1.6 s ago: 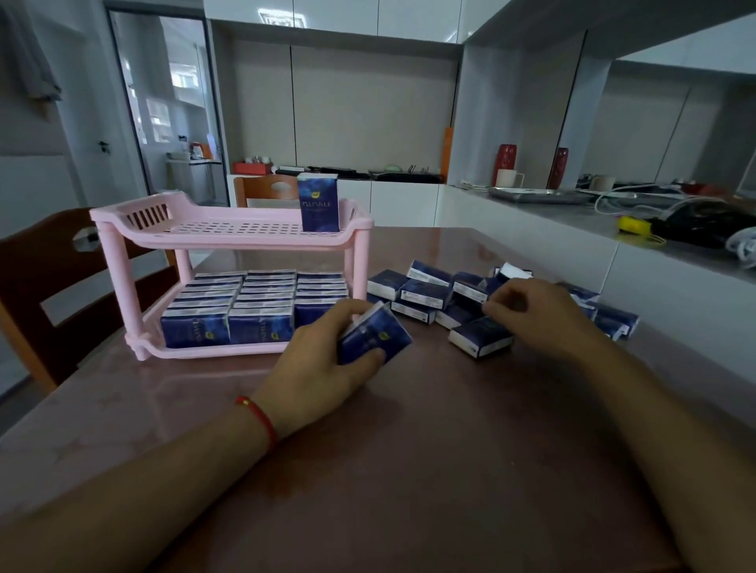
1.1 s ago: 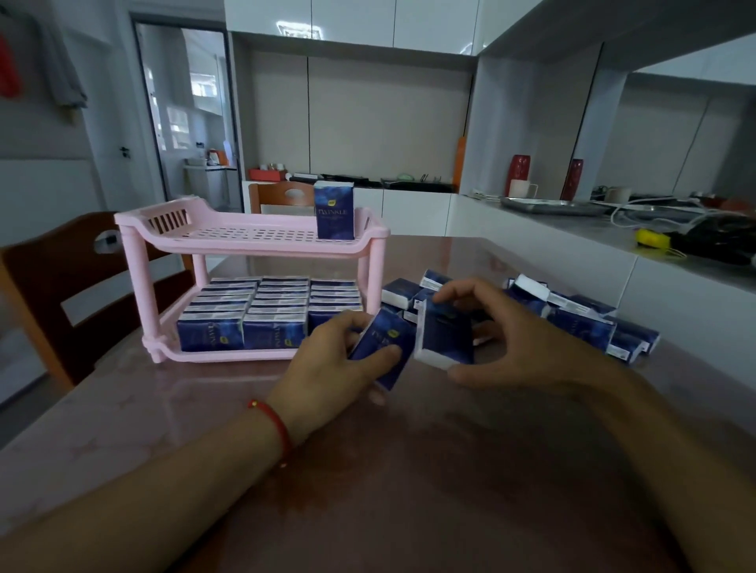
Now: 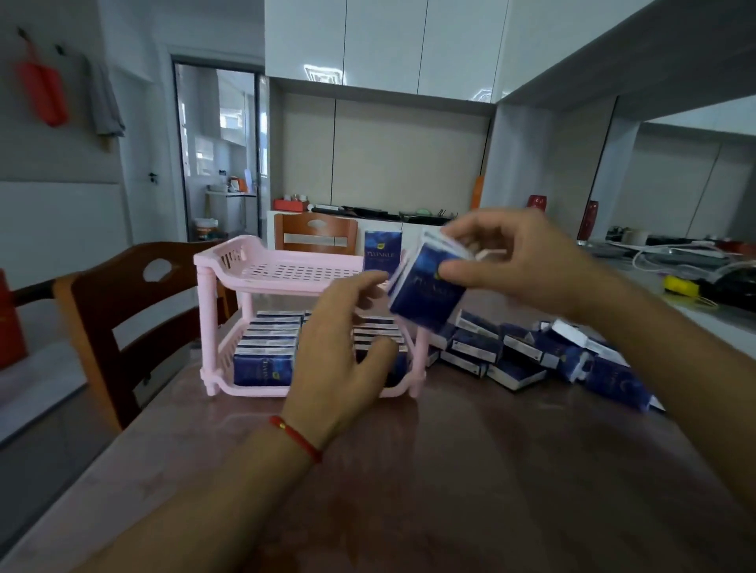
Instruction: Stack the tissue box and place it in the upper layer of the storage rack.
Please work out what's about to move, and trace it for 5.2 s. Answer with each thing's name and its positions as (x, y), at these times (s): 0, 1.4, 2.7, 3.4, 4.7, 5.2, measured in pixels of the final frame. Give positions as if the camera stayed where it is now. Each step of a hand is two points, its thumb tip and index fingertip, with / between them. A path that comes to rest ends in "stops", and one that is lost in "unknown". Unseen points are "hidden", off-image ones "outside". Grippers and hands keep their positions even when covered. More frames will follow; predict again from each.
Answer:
blue tissue pack: (416, 274) (377, 253) (392, 237) stops
blue tissue pack: (431, 284) (387, 262) stops
blue tissue pack: hidden hidden (433, 384) (433, 383) (445, 387) (462, 399)
blue tissue pack: hidden hidden (509, 378) (516, 375) (465, 411) (471, 424)
left hand: (386, 337)/(388, 278) (347, 347)/(344, 288) (434, 388)/(430, 374) (431, 396)/(430, 366) (462, 420)/(437, 390) (470, 429)/(447, 390)
right hand: (446, 268)/(438, 246) (385, 245)/(381, 223) (495, 363)/(492, 360) (522, 338)/(503, 347) (460, 399)/(443, 354) (474, 422)/(450, 366)

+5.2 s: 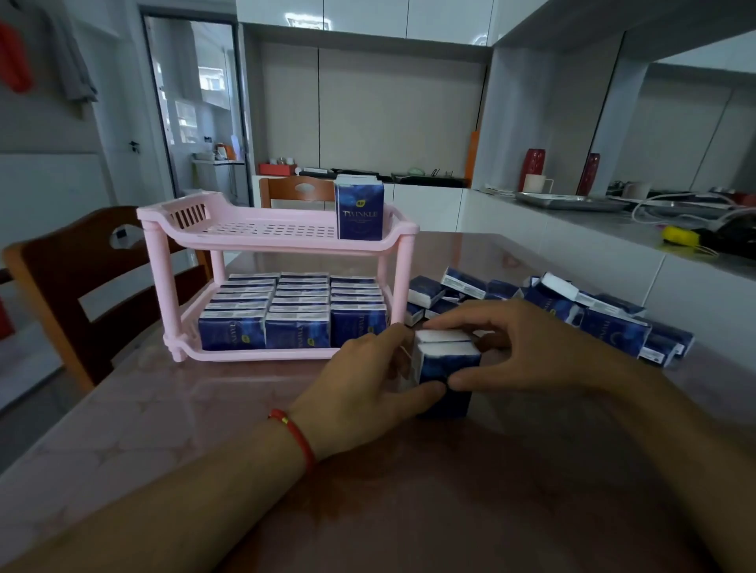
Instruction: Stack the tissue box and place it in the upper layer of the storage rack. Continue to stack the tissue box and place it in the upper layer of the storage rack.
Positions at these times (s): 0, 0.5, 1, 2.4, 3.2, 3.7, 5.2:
blue tissue pack: (439, 354) (374, 169) (359, 203) (366, 187) hidden hidden hidden
blue tissue pack: (448, 379) (383, 177) (365, 206) (366, 212) stops
blue tissue pack: hidden (493, 322) (493, 322) (493, 322) (480, 339) (443, 344) (416, 349)
blue tissue pack: (614, 332) (614, 332) (614, 332) (614, 332) (614, 332) (614, 332) (436, 367)
left hand: (446, 385)/(424, 346) (317, 296)/(308, 237) (312, 300)/(310, 242) (324, 305)/(321, 239) (424, 369)/(433, 334) (428, 350)/(431, 355) (438, 375)/(425, 331)
right hand: (449, 377)/(425, 321) (397, 172)/(385, 128) (368, 196)/(353, 171) (455, 182)/(443, 194) (468, 363)/(471, 313) (442, 389)/(435, 318) (439, 358)/(430, 310)

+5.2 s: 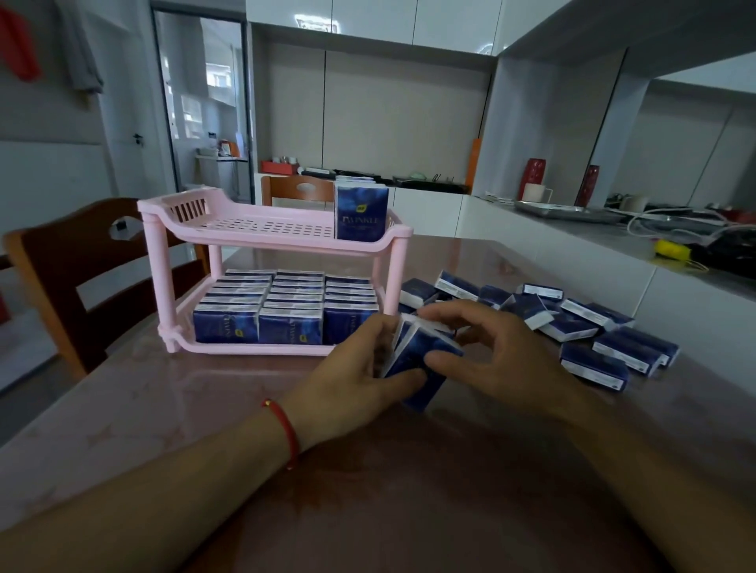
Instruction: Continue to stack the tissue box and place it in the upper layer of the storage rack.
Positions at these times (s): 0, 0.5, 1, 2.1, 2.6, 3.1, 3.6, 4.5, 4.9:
blue tissue pack: (404, 348) (377, 327) (294, 173) (320, 172) (320, 172) (320, 172) hidden hidden hidden
blue tissue pack: (423, 366) (385, 346) (296, 186) (315, 206) stops
blue tissue pack: (445, 315) (445, 315) (445, 315) (445, 315) (446, 321) (425, 352) (380, 355) (386, 340) (396, 351)
blue tissue pack: (418, 292) (418, 292) (418, 292) (418, 292) (418, 292) (418, 292) (414, 297) (403, 366) (393, 379)
left hand: (424, 375)/(415, 332) (381, 344)/(401, 296) (297, 183)/(297, 152) (294, 165)/(291, 122) (412, 377)/(444, 351) (416, 353)/(407, 325) (377, 358)/(378, 333) (401, 381)/(383, 330) (392, 394)/(391, 342)
right hand: (427, 358)/(420, 311) (428, 313)/(416, 305) (421, 313)/(397, 313) (457, 333)/(461, 304) (431, 335)/(467, 323) (444, 360)/(419, 322) (431, 317)/(399, 274) (374, 354)/(397, 310) (391, 367)/(391, 321)

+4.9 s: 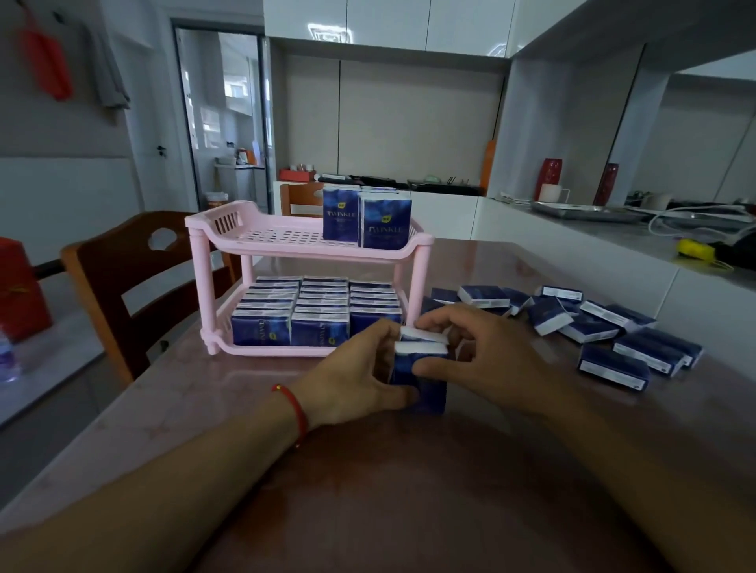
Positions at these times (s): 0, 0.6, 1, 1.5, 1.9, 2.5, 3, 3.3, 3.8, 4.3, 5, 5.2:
blue tissue pack: (422, 352) (379, 304) (310, 153) (327, 203) (329, 207) hidden hidden hidden hidden hidden hidden hidden
blue tissue pack: (419, 378) (393, 330) (322, 171) (339, 220) stops
blue tissue pack: (613, 367) (613, 367) (613, 367) (613, 367) (613, 367) (613, 367) (599, 362) (557, 361) (523, 346) (507, 346) (497, 357) (460, 315)
blue tissue pack: (648, 353) (648, 353) (648, 353) (648, 353) (648, 353) (648, 353) (648, 353) (648, 353) (617, 355) (534, 356) (501, 374) (466, 337)
left hand: (418, 392)/(415, 344) (392, 345)/(389, 297) (292, 270)/(279, 237) (297, 284)/(285, 247) (297, 284)/(285, 246) (403, 354)/(423, 304) (460, 403)/(482, 367) (566, 365)/(549, 322) (521, 350)/(520, 333) (539, 375)/(526, 331) (504, 409)/(501, 347) (474, 370)/(470, 300)
right hand: (417, 367)/(416, 323) (397, 317)/(390, 286) (329, 150)/(330, 137) (335, 203)/(335, 189) (339, 203)/(343, 187) (548, 283)/(548, 286) (587, 377)/(597, 347) (551, 386)/(561, 327) (622, 364)/(637, 353) (532, 387)/(539, 330) (524, 384)/(522, 335) (491, 345)/(487, 298)

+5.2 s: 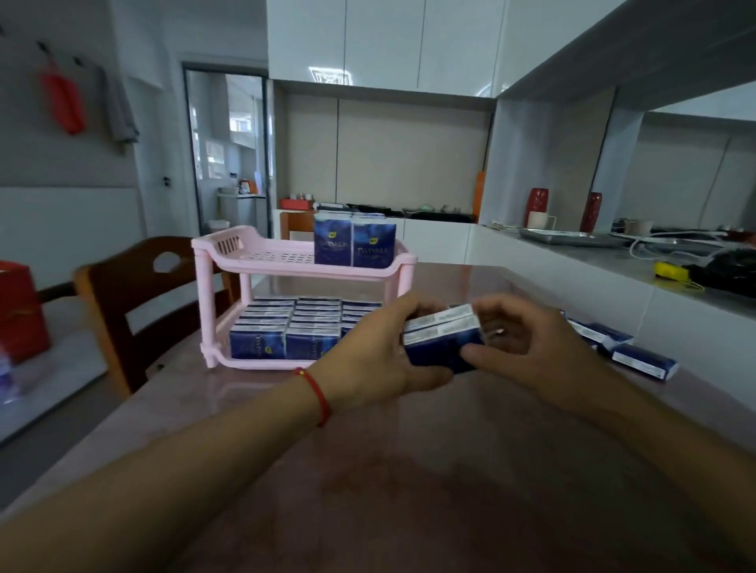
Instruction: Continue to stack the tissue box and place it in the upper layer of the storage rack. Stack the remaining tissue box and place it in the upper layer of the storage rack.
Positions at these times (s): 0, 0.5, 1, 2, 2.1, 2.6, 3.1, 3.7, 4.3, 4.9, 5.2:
blue tissue pack: (438, 326) (313, 192) (318, 236) hidden hidden hidden hidden hidden hidden hidden hidden
blue tissue pack: (445, 347) (337, 207) (342, 245) (335, 251) (334, 251) (335, 250) (332, 241) stops
blue tissue pack: (645, 362) (645, 362) (645, 362) (645, 362) (645, 362) (645, 362) (645, 362) (636, 357) (597, 339) (525, 357) (523, 355)
blue tissue pack: (600, 334) (600, 334) (600, 334) (600, 334) (600, 334) (600, 334) (600, 334) (600, 334) (600, 334) (600, 334) (584, 324)
left hand: (451, 377)/(447, 313) (292, 301)/(283, 264) (291, 309)/(285, 265) (331, 184)/(348, 218) (333, 184)/(352, 218) (333, 186)/(354, 214) (325, 166)/(330, 167) (571, 390)/(567, 349) (556, 355)/(544, 336) (527, 347)/(523, 341) (524, 345)/(520, 337)
right hand: (463, 351)/(462, 311) (335, 190)/(333, 172) (325, 234)/(319, 219) (380, 183)/(355, 228) (381, 185)/(358, 227) (380, 189)/(360, 227) (468, 245)/(461, 258) (634, 367)/(662, 350) (612, 360)/(626, 326) (605, 348)/(614, 318) (603, 335)/(598, 328)

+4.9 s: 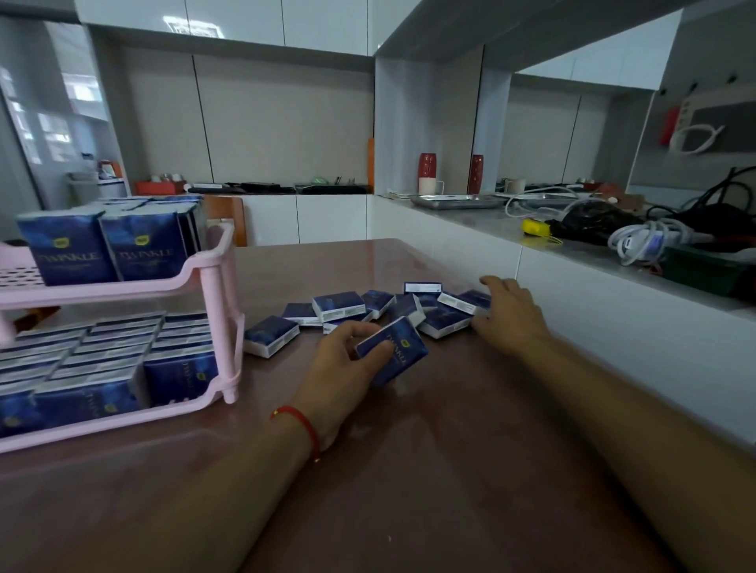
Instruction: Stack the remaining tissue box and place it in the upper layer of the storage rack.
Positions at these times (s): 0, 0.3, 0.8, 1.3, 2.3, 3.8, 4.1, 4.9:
blue tissue pack: (392, 350) (389, 346) (354, 349) (79, 415) outside (43, 199) stops
blue tissue pack: (465, 302) (456, 297) (414, 339) (153, 394) outside (31, 238) stops
blue tissue pack: (270, 336) (270, 336) (270, 336) hidden hidden hidden hidden (304, 376)
left hand: (388, 341)/(385, 333) (385, 339)/(382, 329) (351, 330)/(367, 318) (166, 382)/(187, 375) outside outside (163, 387)/(167, 378) (229, 427)/(242, 399)
right hand: (477, 319)/(484, 286) (473, 306)/(469, 300) (446, 345)/(425, 330) (140, 481)/(184, 336) (87, 381)/(63, 381) (169, 352)/(165, 384) (295, 347)/(298, 343) (274, 403)/(300, 360)

